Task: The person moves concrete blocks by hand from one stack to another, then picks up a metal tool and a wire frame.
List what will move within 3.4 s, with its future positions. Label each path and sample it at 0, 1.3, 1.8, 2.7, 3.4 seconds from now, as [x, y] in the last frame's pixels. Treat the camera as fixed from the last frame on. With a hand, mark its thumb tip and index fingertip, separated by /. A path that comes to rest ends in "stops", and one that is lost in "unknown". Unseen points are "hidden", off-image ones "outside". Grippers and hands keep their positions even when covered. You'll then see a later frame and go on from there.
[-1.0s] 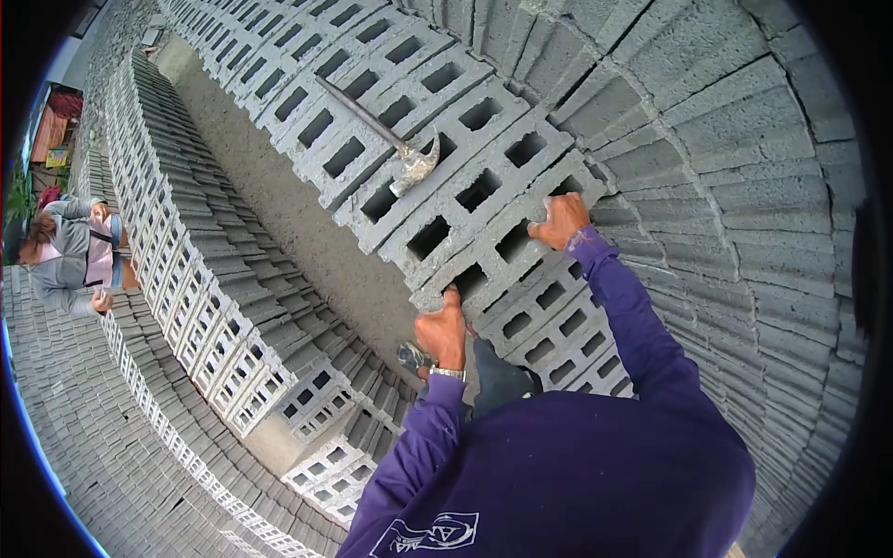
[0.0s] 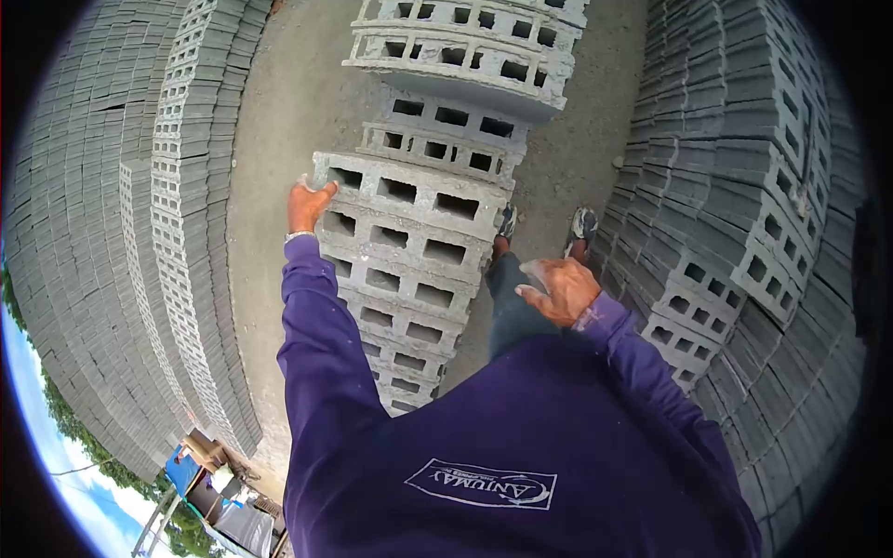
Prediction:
gray three-hole concrete block: [399, 193] [706, 319] [757, 326] [728, 327] hidden
left hand: [325, 179]/[300, 178] [649, 300]/[627, 286] [737, 308]/[715, 311] [462, 375]/[452, 365] [425, 334]/[387, 329]
right hand: [526, 289]/[531, 269] [708, 327]/[713, 328] [756, 326]/[758, 331] [616, 335]/[619, 331] [612, 270]/[608, 273]

